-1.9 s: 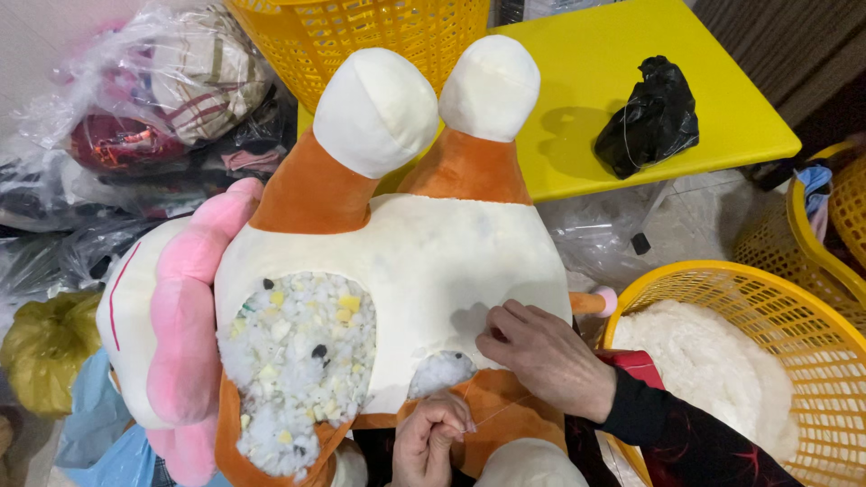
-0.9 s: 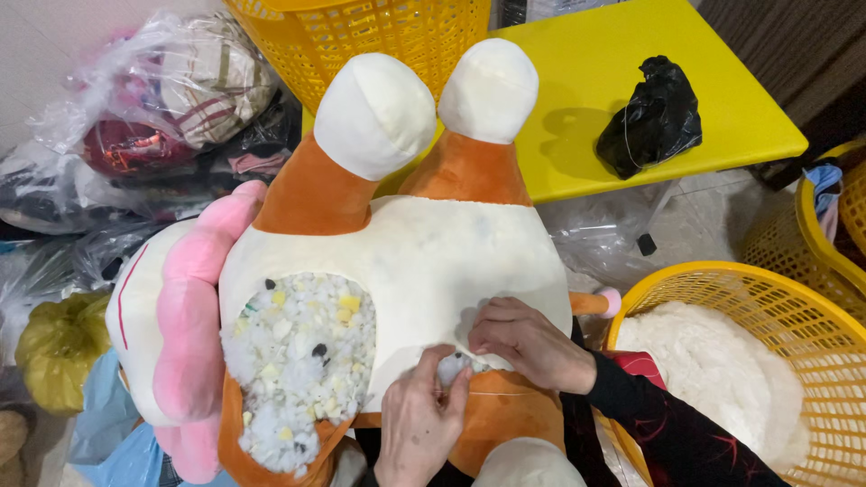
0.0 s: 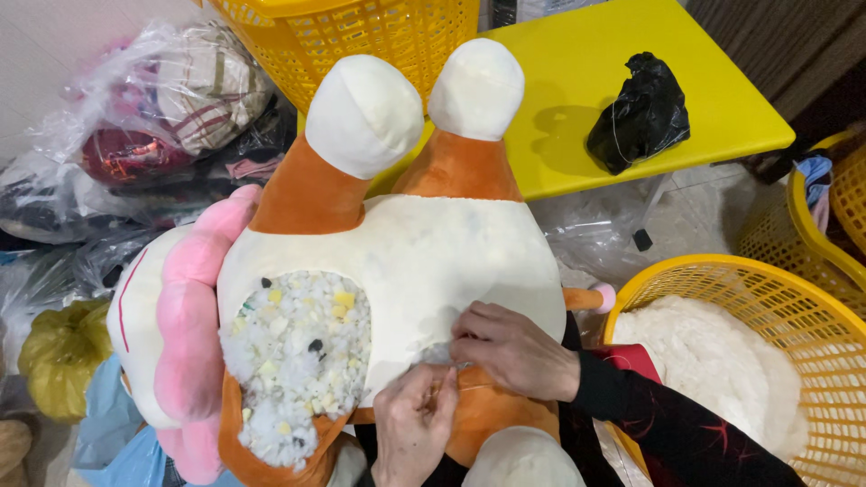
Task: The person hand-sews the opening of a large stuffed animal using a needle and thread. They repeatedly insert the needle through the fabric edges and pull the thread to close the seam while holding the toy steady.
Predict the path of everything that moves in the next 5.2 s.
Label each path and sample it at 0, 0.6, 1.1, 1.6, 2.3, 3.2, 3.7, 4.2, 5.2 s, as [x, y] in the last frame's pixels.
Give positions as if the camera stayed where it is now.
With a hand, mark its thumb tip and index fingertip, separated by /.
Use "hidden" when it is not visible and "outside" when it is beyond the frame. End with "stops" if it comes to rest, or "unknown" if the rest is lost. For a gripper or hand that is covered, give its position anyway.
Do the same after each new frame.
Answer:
sewing needle with white thread: [456, 367] [539, 348] [611, 332] [591, 368] [452, 355] [562, 224] [520, 258] [488, 304] [482, 333]
left hand: [452, 373]/[447, 369] [510, 385]/[517, 318] [378, 453]/[386, 436] [366, 478]/[357, 469] [408, 455]/[409, 453] [331, 206]/[313, 147] [444, 342]/[448, 331] [399, 397]/[407, 387] [344, 417]/[369, 401]
right hand: [474, 368]/[459, 357] [784, 284]/[774, 285] [852, 225]/[838, 207] [844, 256]/[819, 243] [474, 383]/[463, 357] [569, 220]/[573, 214] [521, 292]/[509, 276] [498, 339]/[486, 322] [491, 381]/[486, 356]

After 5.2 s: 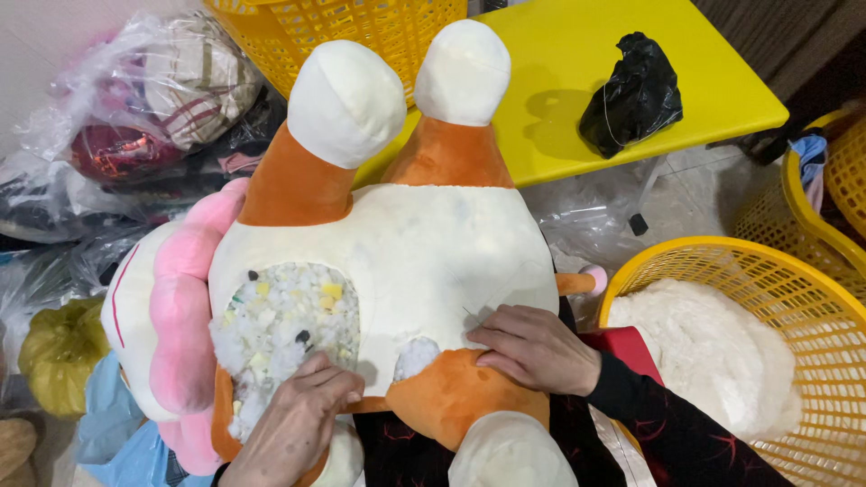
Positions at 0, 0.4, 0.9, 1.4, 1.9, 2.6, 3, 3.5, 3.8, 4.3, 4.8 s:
sewing needle with white thread: [471, 317] [465, 319] [468, 323] [405, 360] [381, 311] [378, 322] [376, 325] [393, 336] [419, 363] [417, 352] [426, 320]
left hand: [334, 404]/[359, 388] [332, 411]/[360, 379] [397, 359]/[400, 369] [391, 364]/[398, 369] [369, 320]/[377, 323] [359, 313]/[367, 318] [364, 319]/[371, 324] [386, 339]/[388, 342] [412, 371]/[410, 370] [407, 357]/[408, 356] [404, 361]/[407, 367]
right hand: [481, 364]/[475, 340] [467, 361]/[468, 346] [473, 355]/[474, 343] [503, 334]/[480, 322] [488, 336]/[470, 325] [462, 339]/[443, 331] [465, 340]/[444, 330] [465, 335]/[443, 326] [463, 332]/[444, 325] [461, 320]/[454, 314] [444, 356]/[435, 342]

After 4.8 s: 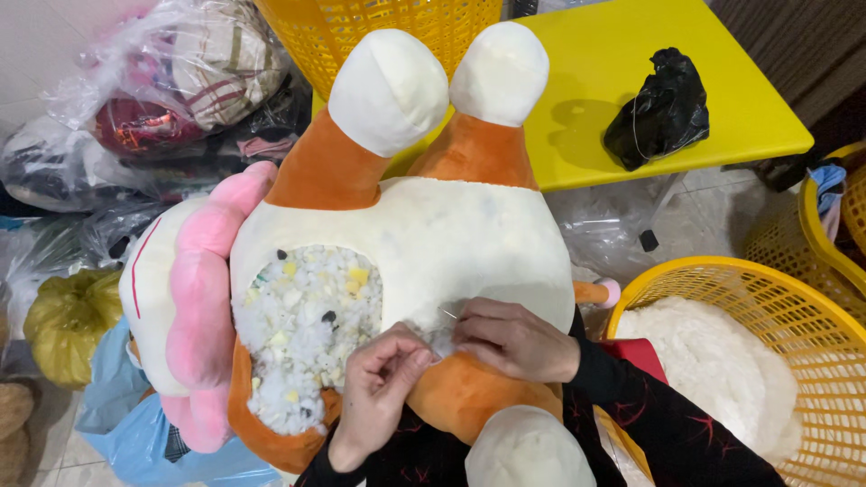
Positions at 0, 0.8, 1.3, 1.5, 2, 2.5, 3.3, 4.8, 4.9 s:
sewing needle with white thread: [451, 315] [446, 310] [451, 305] [449, 301] [456, 303] [487, 319] [450, 322] [451, 315] [451, 315]
left hand: [429, 353]/[431, 360] [449, 368]/[444, 355] [409, 320]/[403, 316] [399, 334]/[387, 326] [452, 351]/[446, 347] [445, 358]/[442, 348] [437, 321]/[441, 320] [431, 318]/[437, 315] [432, 316]/[438, 313]
right hand: [466, 352]/[459, 338] [460, 340]/[457, 332] [463, 335]/[461, 329] [464, 332]/[461, 326] [464, 334]/[463, 329] [506, 325]/[489, 311] [487, 341]/[470, 331] [483, 353]/[465, 341] [485, 351]/[461, 339]

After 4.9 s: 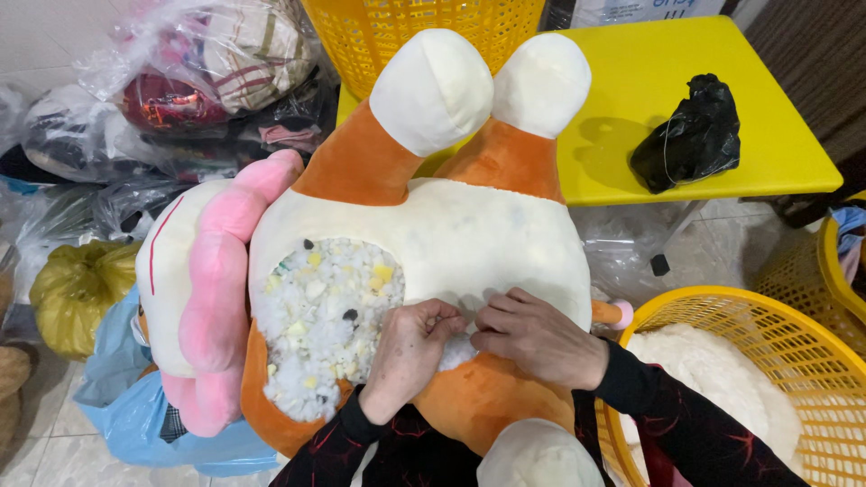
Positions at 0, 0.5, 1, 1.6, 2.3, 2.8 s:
sewing needle with white thread: [470, 321] [468, 325] [460, 331] [462, 364] [461, 367] [501, 388]
left hand: [450, 319]/[456, 317] [456, 321]/[455, 323] [451, 326]/[445, 321] [454, 369]/[452, 372] [446, 381]/[444, 380] [468, 408]/[462, 349]
right hand: [501, 360]/[479, 345] [494, 357]/[481, 351] [487, 355]/[480, 355] [482, 354]/[479, 354] [497, 370]/[478, 353] [509, 396]/[511, 390]

